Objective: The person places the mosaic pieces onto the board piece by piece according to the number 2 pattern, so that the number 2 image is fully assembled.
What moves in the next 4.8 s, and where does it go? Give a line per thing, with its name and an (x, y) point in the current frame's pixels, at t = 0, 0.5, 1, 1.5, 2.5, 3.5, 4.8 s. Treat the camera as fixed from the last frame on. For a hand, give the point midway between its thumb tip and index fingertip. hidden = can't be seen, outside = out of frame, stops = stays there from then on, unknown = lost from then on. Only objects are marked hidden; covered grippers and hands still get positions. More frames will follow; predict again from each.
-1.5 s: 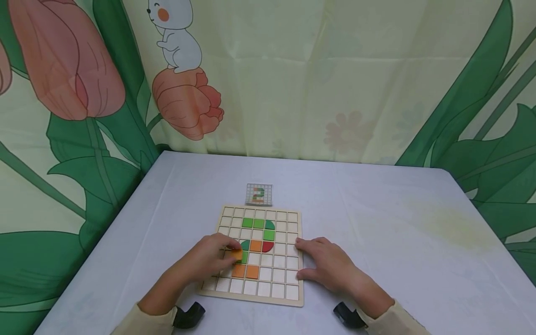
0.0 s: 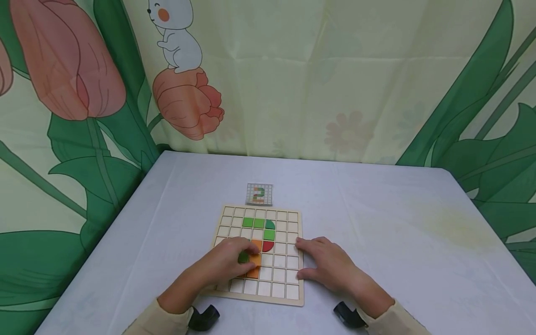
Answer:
orange square mosaic tile: (255, 260) (257, 262) (259, 265) (262, 268) (265, 270) stops
left hand: (260, 263) (261, 264) (263, 267) (266, 271) (270, 273) stops

